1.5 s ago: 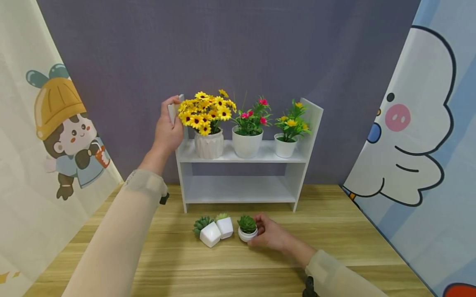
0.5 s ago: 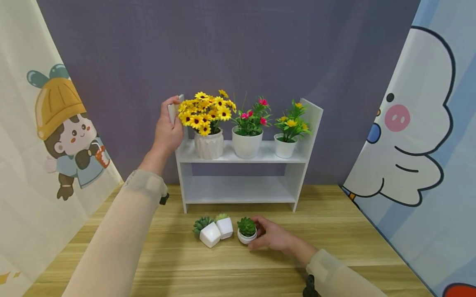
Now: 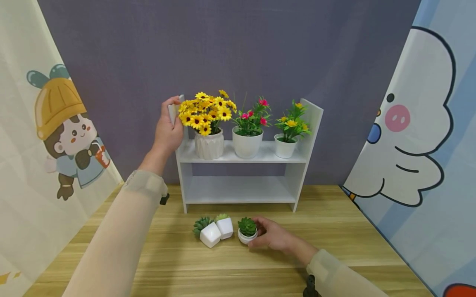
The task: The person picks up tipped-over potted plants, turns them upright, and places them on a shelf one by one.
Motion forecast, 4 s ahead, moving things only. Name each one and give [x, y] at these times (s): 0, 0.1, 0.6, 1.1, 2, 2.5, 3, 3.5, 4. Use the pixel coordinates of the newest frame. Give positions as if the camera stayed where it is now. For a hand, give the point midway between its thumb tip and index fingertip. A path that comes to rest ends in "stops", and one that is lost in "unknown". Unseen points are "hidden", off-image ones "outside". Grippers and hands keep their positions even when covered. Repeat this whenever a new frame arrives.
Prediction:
green succulent in round white pot: [248, 230] [247, 229] [255, 218] [263, 208] [278, 195] [279, 191] stops
right hand: [250, 236] [250, 235] [258, 224] [266, 213] [280, 201] [282, 197] [284, 195] stops

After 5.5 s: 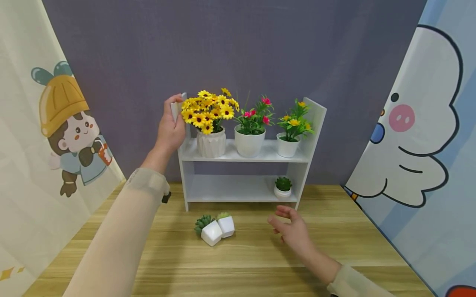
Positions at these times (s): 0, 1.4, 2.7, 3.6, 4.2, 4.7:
yellow-green succulent in angular white pot: [226, 224] [226, 225] [227, 223] [234, 220] stops
right hand: [275, 215] [232, 226] [231, 225] [240, 222] stops

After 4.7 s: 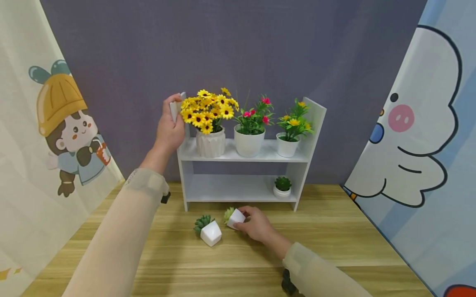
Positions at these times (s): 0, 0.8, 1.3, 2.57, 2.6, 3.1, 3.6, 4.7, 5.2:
yellow-green succulent in angular white pot: [235, 218] [240, 219] [240, 221] [243, 221] [243, 220] [245, 210] [247, 198] [245, 190] [244, 188]
right hand: [238, 220] [246, 224] [246, 227] [248, 226] [248, 226] [250, 214] [252, 201] [251, 193] [250, 191]

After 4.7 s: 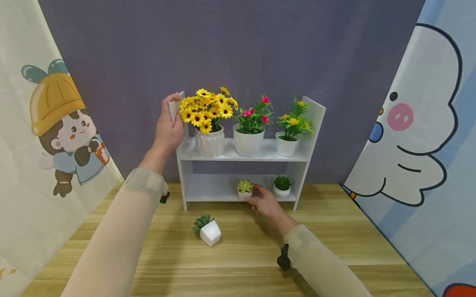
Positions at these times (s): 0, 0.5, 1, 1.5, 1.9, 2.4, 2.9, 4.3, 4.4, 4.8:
right hand: [250, 193] [250, 190] [249, 190] [249, 190] [253, 192] [261, 208] [260, 224] [219, 234] [217, 234] [213, 233]

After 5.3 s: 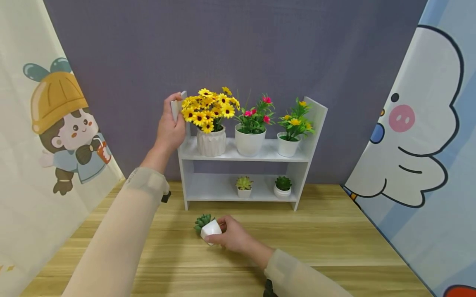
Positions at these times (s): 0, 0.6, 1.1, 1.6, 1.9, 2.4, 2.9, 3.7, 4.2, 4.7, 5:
dark green succulent in angular white pot: [208, 229] [208, 230] [208, 232] [213, 231] [214, 232] [216, 232] [218, 232] [219, 231] [215, 224] [209, 202] [205, 194]
right hand: [211, 234] [212, 236] [215, 238] [221, 240] [223, 240] [224, 242] [224, 244] [223, 241] [219, 232] [215, 208] [211, 198]

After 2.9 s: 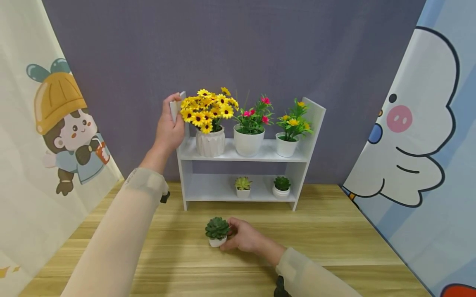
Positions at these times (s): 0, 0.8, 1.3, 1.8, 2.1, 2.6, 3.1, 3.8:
dark green succulent in angular white pot: [217, 232] [218, 231] [214, 224] [207, 202] [204, 194] [205, 188] stops
right hand: [223, 244] [222, 241] [218, 232] [214, 208] [210, 198] [211, 190] stops

